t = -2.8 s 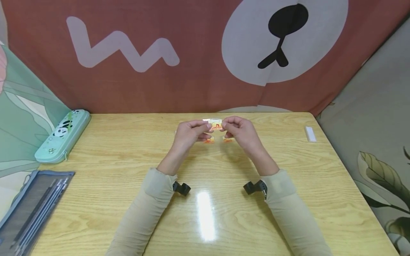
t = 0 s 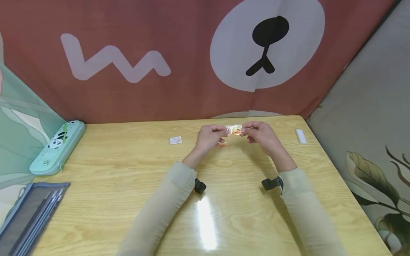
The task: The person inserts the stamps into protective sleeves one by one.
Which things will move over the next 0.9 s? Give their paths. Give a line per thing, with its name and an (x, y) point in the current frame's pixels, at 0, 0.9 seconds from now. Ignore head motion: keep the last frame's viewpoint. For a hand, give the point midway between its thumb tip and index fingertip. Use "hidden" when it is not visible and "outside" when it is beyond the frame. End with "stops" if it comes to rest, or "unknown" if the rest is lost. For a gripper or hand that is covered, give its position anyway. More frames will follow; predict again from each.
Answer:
orange stamp in clear sleeve: (234, 130) (249, 139)
left hand: (230, 131) (244, 140)
right hand: (244, 129) (256, 138)

